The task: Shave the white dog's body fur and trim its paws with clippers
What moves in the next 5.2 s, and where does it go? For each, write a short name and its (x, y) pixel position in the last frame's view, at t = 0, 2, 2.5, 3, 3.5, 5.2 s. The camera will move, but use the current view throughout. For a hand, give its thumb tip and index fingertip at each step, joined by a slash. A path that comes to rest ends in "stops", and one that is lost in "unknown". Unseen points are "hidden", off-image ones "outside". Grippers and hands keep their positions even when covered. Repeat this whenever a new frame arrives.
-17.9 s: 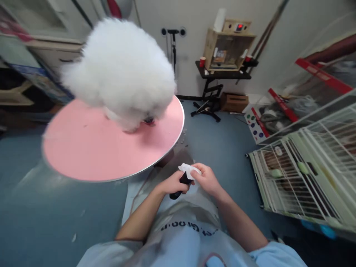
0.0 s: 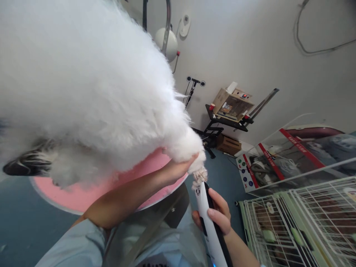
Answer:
black and white electric clippers: (212, 226) hidden (215, 215) (221, 211) (224, 218) (227, 213)
fluffy white dog: (97, 96) (93, 98) (87, 97) (92, 100) (97, 104) (87, 107)
left hand: (202, 151)/(199, 151) (195, 151)/(193, 154) (195, 154)/(192, 151) unknown

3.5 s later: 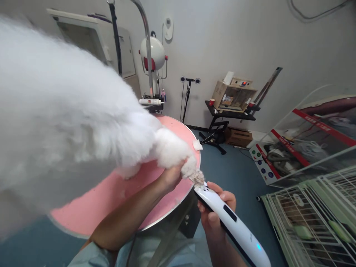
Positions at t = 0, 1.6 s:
left hand: (193, 153)/(185, 167) (188, 154)/(186, 155)
right hand: (213, 212)/(219, 200) (220, 221)/(226, 193)

